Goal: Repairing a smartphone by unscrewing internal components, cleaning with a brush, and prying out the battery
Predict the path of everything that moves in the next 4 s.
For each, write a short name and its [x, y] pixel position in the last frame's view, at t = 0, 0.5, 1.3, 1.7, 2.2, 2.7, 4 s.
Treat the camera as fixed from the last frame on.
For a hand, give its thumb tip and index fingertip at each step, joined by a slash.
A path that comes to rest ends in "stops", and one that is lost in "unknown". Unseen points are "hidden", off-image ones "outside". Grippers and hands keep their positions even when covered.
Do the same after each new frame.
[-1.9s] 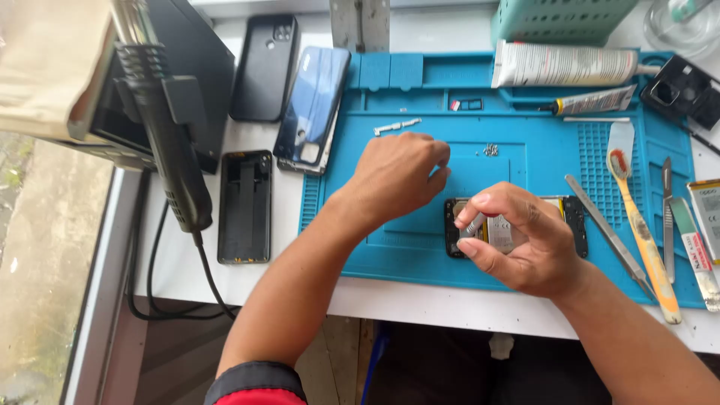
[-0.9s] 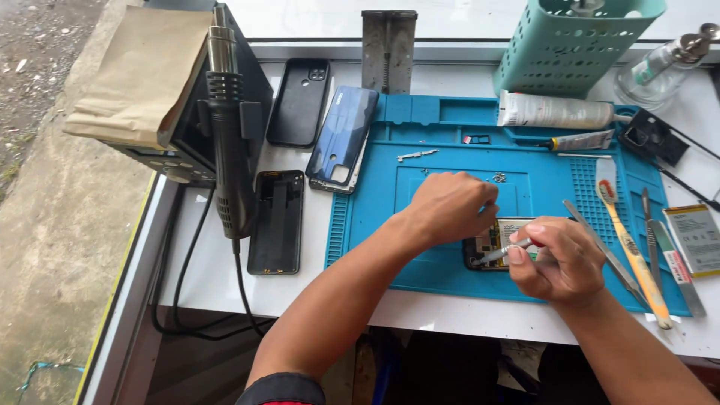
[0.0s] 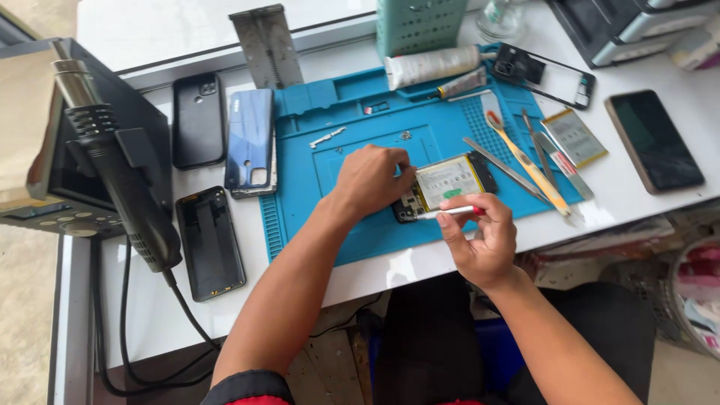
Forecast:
silver precision screwdriver with red cap: [447, 213] [448, 219] [454, 206] [456, 191] [417, 179] [427, 185] [423, 189]
left hand: [411, 173]/[405, 172] [408, 173]/[400, 177] [413, 161]/[402, 171] [416, 163]/[399, 175] [385, 148]/[371, 163] [387, 147]/[373, 159] [372, 115]/[369, 126]
right hand: [440, 214]/[468, 192] [446, 222]/[472, 199] [451, 211]/[481, 184] [458, 192]/[483, 164] [422, 180]/[422, 144] [436, 188]/[439, 152] [409, 202]/[430, 169]

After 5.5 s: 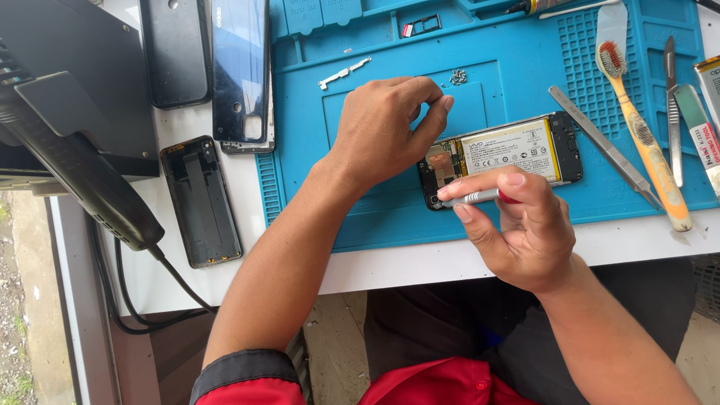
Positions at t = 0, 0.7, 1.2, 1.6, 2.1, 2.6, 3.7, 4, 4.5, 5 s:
left hand: [449, 100]/[436, 114] [447, 105]/[433, 120] [446, 104]/[433, 118] [447, 106]/[433, 117] [447, 102]/[432, 117] [447, 103]/[432, 118] [451, 183]/[459, 188] [429, 204]/[444, 204] [432, 206]/[443, 208] [431, 206]/[439, 208]
right hand: [466, 211]/[501, 179] [445, 217]/[492, 186] [454, 212]/[506, 183] [462, 212]/[515, 169] [460, 216]/[522, 174] [456, 215]/[519, 180] [460, 212]/[501, 174] [464, 210]/[497, 178] [464, 210]/[499, 177] [467, 209]/[503, 174]

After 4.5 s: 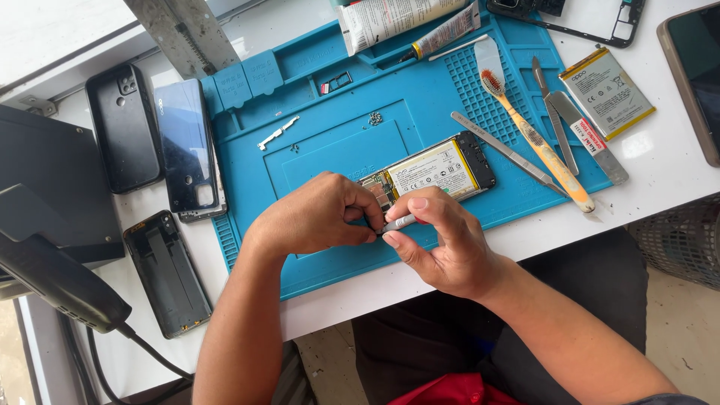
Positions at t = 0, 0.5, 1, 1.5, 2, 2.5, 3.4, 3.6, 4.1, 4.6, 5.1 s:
silver precision screwdriver with red cap: [401, 223] [402, 223] [401, 228] [401, 229] [421, 220] [427, 212] [414, 195] [417, 197] [425, 198] [423, 200] [420, 204]
left hand: [371, 236]/[381, 237] [371, 237]/[379, 237] [372, 237]/[376, 236] [371, 239]/[375, 236] [368, 233]/[369, 234] [364, 233]/[368, 236] [353, 227]/[360, 224] [360, 240]/[378, 234] [370, 228]/[367, 233] [321, 143]/[321, 143] [318, 135]/[316, 142]
right hand: [394, 236]/[407, 203] [395, 234]/[408, 201] [393, 240]/[404, 211] [392, 240]/[403, 212] [405, 233]/[437, 195] [411, 226]/[460, 179] [407, 210]/[439, 150] [409, 213]/[443, 156] [417, 215]/[452, 158] [415, 218]/[443, 162] [411, 221]/[437, 166]

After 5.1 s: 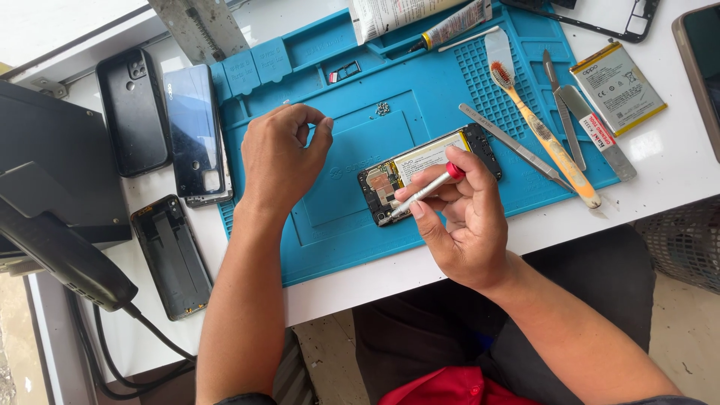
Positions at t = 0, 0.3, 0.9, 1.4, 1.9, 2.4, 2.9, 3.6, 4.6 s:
silver precision screwdriver with red cap: [426, 191] [424, 193] [420, 196] [420, 197] [422, 197] [410, 189] [393, 193] [337, 169] [345, 169]
left hand: [326, 122]/[324, 129] [330, 119]/[323, 135] [309, 123]/[317, 117] [302, 134]/[298, 137] [308, 137]/[293, 144] [354, 174]/[321, 175] [360, 183]/[350, 172] [352, 183]/[352, 179] [355, 180]/[351, 182]
right hand: [416, 208]/[445, 154] [417, 207]/[444, 154] [416, 209]/[443, 158] [416, 209]/[443, 159] [419, 206]/[448, 159] [410, 193]/[436, 160] [397, 195]/[413, 172] [330, 166]/[319, 142] [341, 184]/[327, 146]

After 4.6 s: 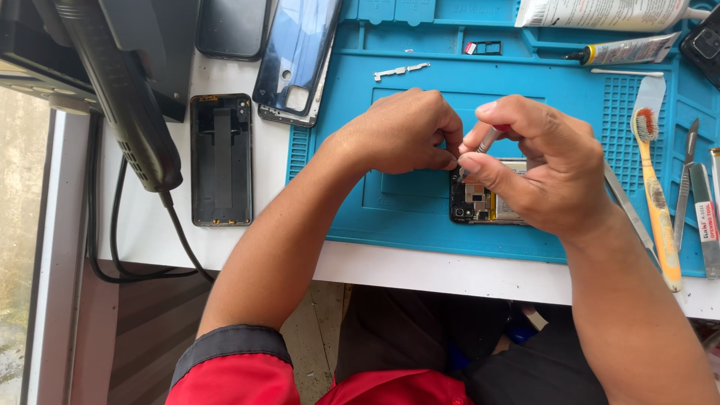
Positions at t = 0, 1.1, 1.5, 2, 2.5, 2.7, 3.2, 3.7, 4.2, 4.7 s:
silver precision screwdriver with red cap: [481, 149] [483, 146] [492, 141] [490, 152] [493, 152] [495, 152] [500, 153] [501, 147] [501, 145] [498, 141]
left hand: [450, 162]/[444, 162] [448, 160]/[448, 162] [454, 161]/[451, 163] [457, 160]/[429, 151] [453, 163]/[454, 161] [456, 161]/[438, 158] [458, 163]/[453, 160] stops
right hand: [463, 162]/[481, 117] [468, 158]/[474, 124] [463, 168]/[476, 118] [473, 163]/[470, 140] [486, 162]/[487, 134] [480, 169]/[480, 144] [487, 165]/[482, 149] [479, 162]/[490, 130] [480, 163]/[492, 125] [475, 162]/[488, 120]

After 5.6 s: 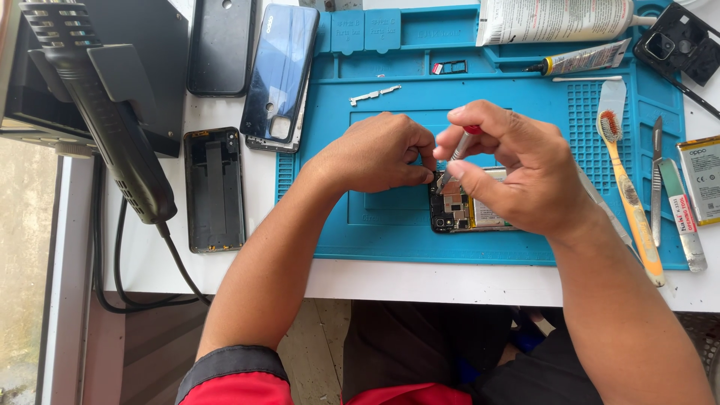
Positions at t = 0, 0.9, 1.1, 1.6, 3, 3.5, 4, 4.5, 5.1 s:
silver precision screwdriver with red cap: [459, 152] [457, 151] [458, 151] [457, 157] [469, 138] [465, 141] stops
left hand: [426, 176]/[421, 171] [424, 177]/[426, 173] [426, 177]/[425, 173] [429, 174]/[421, 172] [409, 115]/[406, 124] [380, 95]/[382, 96] [385, 112]/[378, 113] [410, 123]/[401, 125] [434, 166]/[427, 160]
right hand: [449, 170]/[451, 118] [442, 171]/[448, 115] [443, 170]/[446, 117] [453, 173]/[448, 120] [462, 150]/[476, 96] [444, 154]/[460, 113] [448, 152]/[461, 102] [443, 149]/[463, 100] [447, 148]/[458, 104]

